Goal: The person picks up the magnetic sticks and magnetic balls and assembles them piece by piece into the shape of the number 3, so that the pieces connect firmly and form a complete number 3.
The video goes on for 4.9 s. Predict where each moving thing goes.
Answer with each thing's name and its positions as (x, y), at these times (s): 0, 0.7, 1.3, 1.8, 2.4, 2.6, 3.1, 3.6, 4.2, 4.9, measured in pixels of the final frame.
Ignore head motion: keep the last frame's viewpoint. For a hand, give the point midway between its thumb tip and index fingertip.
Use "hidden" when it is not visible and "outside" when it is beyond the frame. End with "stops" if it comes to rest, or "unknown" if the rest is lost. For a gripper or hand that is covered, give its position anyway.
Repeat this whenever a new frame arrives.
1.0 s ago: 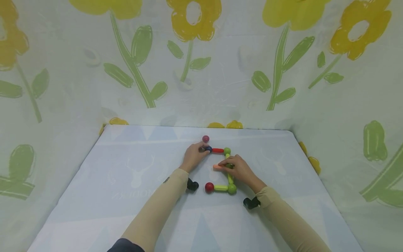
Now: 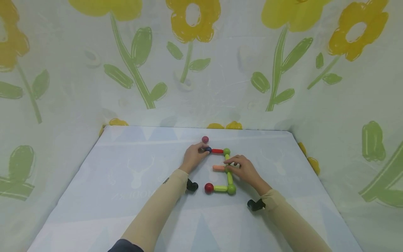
left hand: (207, 151) (207, 151) (207, 150) (204, 145) (201, 143) (201, 142) (202, 141) (203, 141) stops

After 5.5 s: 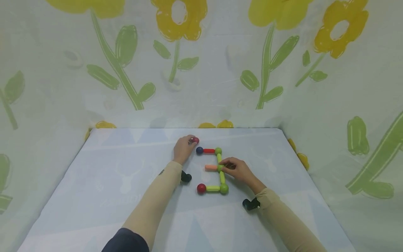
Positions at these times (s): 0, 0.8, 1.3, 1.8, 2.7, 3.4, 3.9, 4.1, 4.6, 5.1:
small red magnetic ball: (196, 141) (190, 145) (189, 150) (189, 155) (193, 164) (199, 167) (201, 167) (201, 167) (201, 167) hidden
left hand: (194, 141) (189, 145) (187, 150) (187, 156) (192, 164) (198, 167) stops

